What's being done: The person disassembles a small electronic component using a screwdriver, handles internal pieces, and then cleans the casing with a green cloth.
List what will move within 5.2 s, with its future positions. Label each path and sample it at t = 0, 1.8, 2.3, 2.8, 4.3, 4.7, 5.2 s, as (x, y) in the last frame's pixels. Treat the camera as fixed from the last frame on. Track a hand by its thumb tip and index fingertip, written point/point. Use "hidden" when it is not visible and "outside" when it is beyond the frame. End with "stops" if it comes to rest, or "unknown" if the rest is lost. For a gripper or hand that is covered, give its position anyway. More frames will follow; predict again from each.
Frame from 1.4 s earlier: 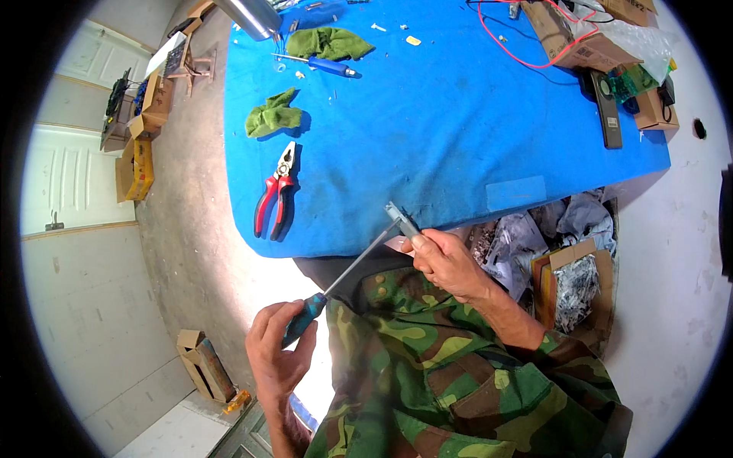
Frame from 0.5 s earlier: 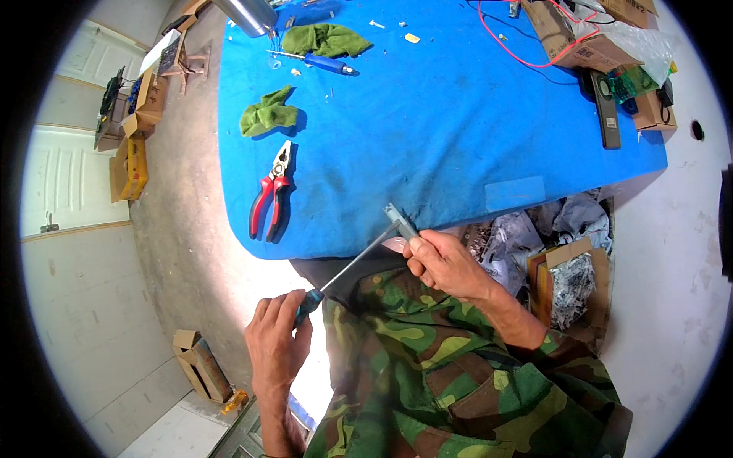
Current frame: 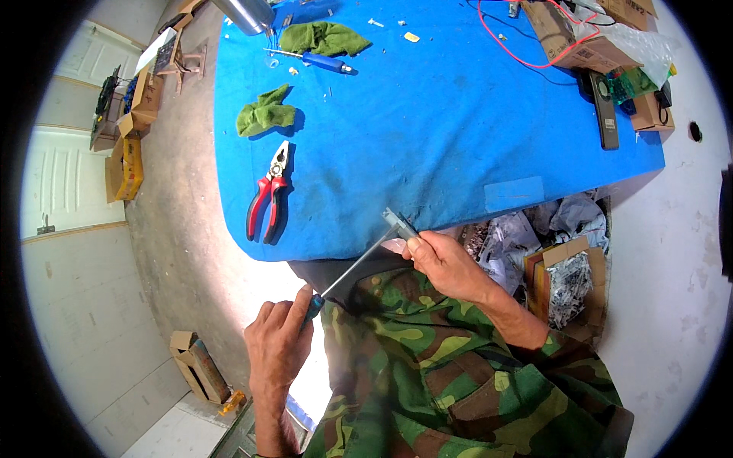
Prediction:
left hand: (301, 317)/(307, 289) (326, 317)/(312, 295) (325, 315)/(320, 303) (323, 324)/(313, 304) (326, 331)/(319, 305) (319, 333)/(313, 307) (299, 307)/(293, 303)

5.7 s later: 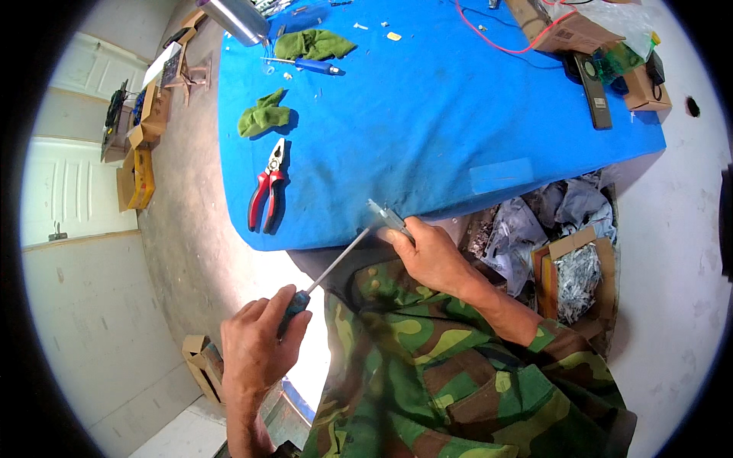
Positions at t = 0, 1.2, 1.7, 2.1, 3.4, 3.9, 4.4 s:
left hand: (303, 316)/(292, 291) (314, 316)/(309, 285) (307, 319)/(306, 288) (310, 324)/(309, 295) (317, 314)/(310, 293) (315, 312)/(310, 290) (317, 300)/(314, 293)

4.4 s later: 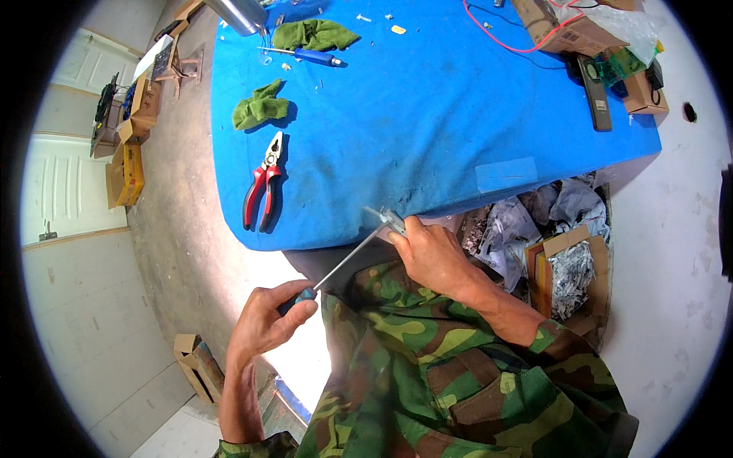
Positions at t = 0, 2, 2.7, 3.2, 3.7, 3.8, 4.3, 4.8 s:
left hand: (318, 302)/(313, 294) (316, 304)/(310, 290) (315, 313)/(308, 295) (315, 320)/(309, 297) (322, 314)/(312, 298) (322, 314)/(313, 299) (324, 320)/(317, 301) (328, 317)/(318, 302)

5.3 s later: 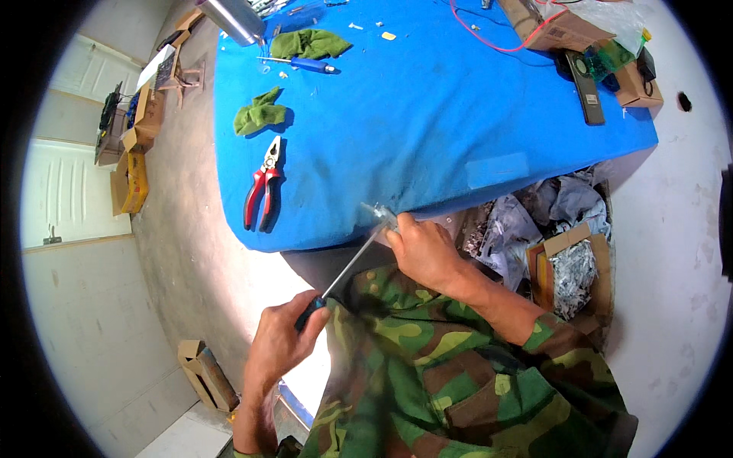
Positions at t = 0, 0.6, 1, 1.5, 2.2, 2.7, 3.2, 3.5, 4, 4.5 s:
long screwdriver with teal handle: (332, 286) (335, 281) (337, 280) (336, 282) (333, 271) (339, 261) (338, 268) (331, 285) (368, 298) (364, 297)
small metal and white plastic component: (388, 218) (388, 214) (390, 212) (390, 214) (394, 216) (395, 212) (390, 210) (420, 227) (424, 207) (420, 212)
left hand: (327, 309)/(318, 297) (327, 300)/(332, 299) (329, 300)/(336, 298) (328, 311)/(321, 292) (329, 286)/(322, 278) (334, 271)/(327, 267) (335, 281)/(326, 277) (332, 303)/(327, 299) (370, 322)/(359, 310) (367, 322)/(357, 306)
right hand: (389, 232)/(403, 230) (387, 230)/(403, 229) (387, 226)/(403, 228) (390, 230)/(405, 230) (389, 230)/(402, 232) (388, 227)/(398, 240) (391, 217)/(391, 239) (425, 209)/(399, 218) (432, 209)/(424, 198) (428, 221)/(429, 203)

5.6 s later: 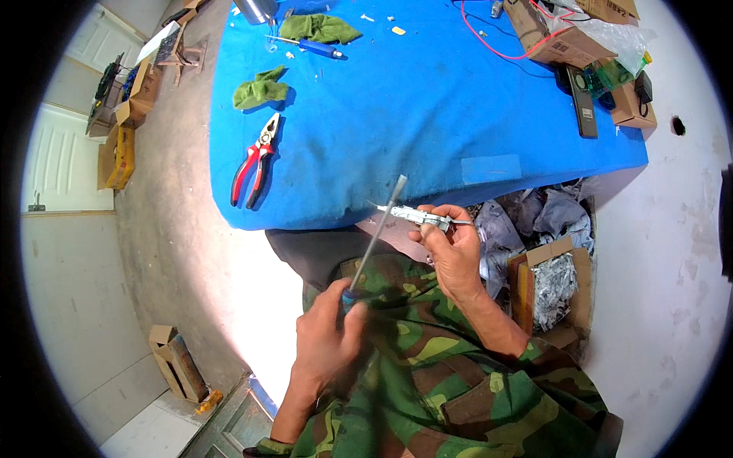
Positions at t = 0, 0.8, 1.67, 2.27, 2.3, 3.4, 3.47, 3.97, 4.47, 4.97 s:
long screwdriver with teal handle: (357, 277) (362, 274) (369, 279) (367, 297) (367, 298) (361, 292) (360, 291) (349, 288) (337, 292) (316, 289)
small metal and white plastic component: (421, 218) (420, 221) (425, 227) (425, 216) (425, 216) (424, 222) (424, 222) (424, 229) (413, 239) (418, 251)
left hand: (358, 302)/(349, 282) (362, 298)/(355, 281) (365, 307)/(357, 288) (367, 323)/(357, 305) (367, 323)/(357, 305) (362, 320)/(351, 299) (358, 320)/(347, 298) (341, 315)/(333, 292) (326, 323)/(315, 301) (300, 302)/(293, 292)
right hand: (426, 227)/(432, 212) (426, 224)/(433, 213) (434, 232)/(440, 218) (434, 221)/(439, 211) (433, 221)/(438, 210) (424, 230)/(433, 216) (425, 231)/(434, 217) (423, 238)/(430, 222) (416, 247)/(417, 232) (425, 259)/(418, 245)

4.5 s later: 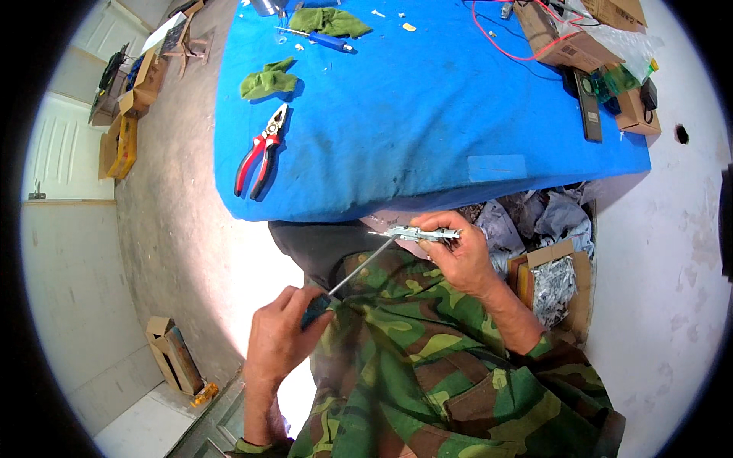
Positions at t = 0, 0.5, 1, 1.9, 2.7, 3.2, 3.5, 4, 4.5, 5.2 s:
long screwdriver with teal handle: (340, 285) (319, 282) (322, 281) (365, 285) (329, 279) (330, 274) (359, 278) (363, 283) (327, 159) (320, 136)
small metal and white plastic component: (418, 235) (423, 246) (426, 210) (410, 212) (409, 224) (412, 227) (418, 210) (432, 201) (409, 249) (423, 226)
left hand: (328, 317)/(317, 294) (303, 294)/(295, 285) (308, 306)/(296, 290) (354, 325)/(346, 294) (304, 319)/(305, 279) (307, 311)/(301, 279) (341, 318)/(333, 291) (347, 321)/(337, 296) (313, 202)/(305, 179) (266, 167)/(243, 153)
right hand: (421, 242)/(423, 227) (430, 255)/(423, 241) (434, 214)/(432, 198) (419, 219)/(429, 195) (423, 231)/(421, 204) (427, 229)/(420, 202) (427, 210)/(427, 177) (446, 191)/(447, 177) (417, 231)/(406, 219) (430, 203)/(413, 201)

